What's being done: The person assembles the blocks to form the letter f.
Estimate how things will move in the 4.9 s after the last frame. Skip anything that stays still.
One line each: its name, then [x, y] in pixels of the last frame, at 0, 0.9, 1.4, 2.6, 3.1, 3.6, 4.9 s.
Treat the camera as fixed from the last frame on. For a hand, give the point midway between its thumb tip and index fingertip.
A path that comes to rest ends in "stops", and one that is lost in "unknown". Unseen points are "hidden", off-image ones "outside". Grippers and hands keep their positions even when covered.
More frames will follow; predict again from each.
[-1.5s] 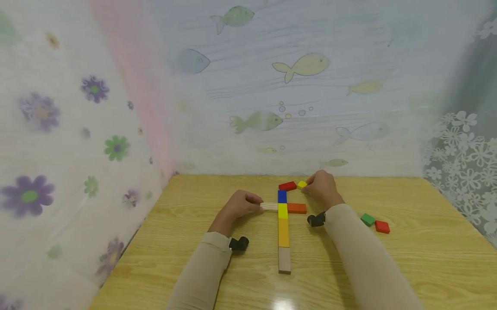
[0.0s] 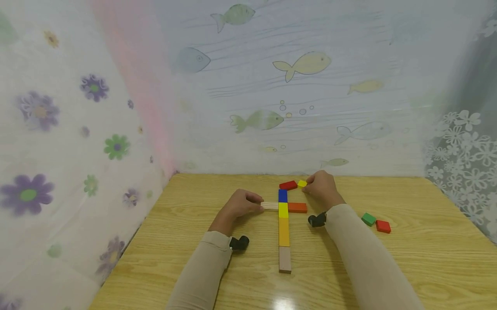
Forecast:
right hand: [302, 186] [309, 185] [318, 190] [350, 198] [360, 208] [365, 215] [365, 217]

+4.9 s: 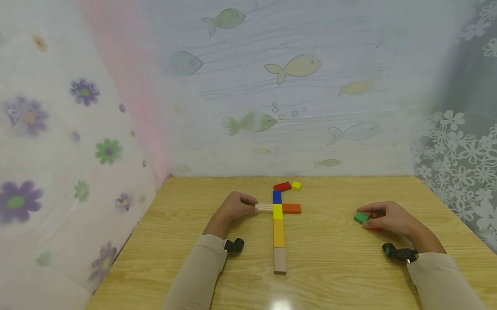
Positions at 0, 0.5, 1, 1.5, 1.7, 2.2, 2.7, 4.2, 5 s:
green block: [361, 218] [360, 216] [360, 216] [359, 214] [358, 212] [355, 205] [351, 192] [316, 183] [307, 188]
right hand: [357, 216] [357, 215] [357, 215] [355, 213] [354, 212] [351, 204] [346, 191] [312, 182] [303, 188]

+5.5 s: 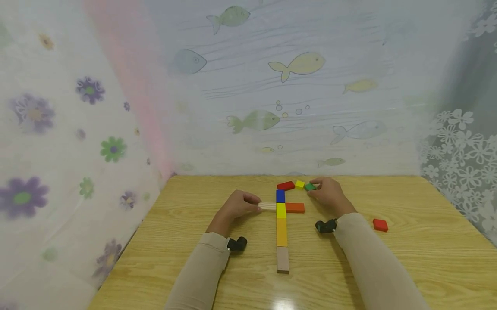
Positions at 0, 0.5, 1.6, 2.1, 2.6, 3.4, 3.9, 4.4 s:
right hand: [306, 187] [306, 188] [307, 189] [328, 197] [359, 207] [377, 221] [378, 225] [373, 222]

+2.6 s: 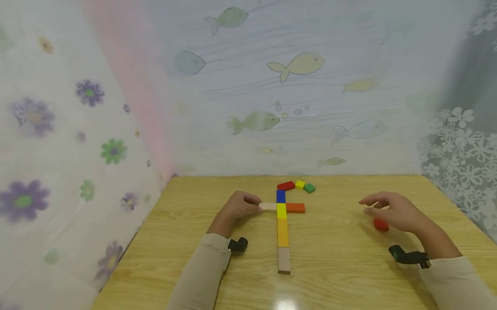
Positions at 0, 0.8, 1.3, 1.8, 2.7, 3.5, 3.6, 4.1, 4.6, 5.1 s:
short red block: [381, 224] [381, 224] [381, 224] [378, 219] [349, 195] [325, 188] [323, 190] [318, 195] stops
right hand: [359, 206] [378, 220] [378, 224] [373, 221] [348, 196] [323, 189] [321, 190] [316, 195] stops

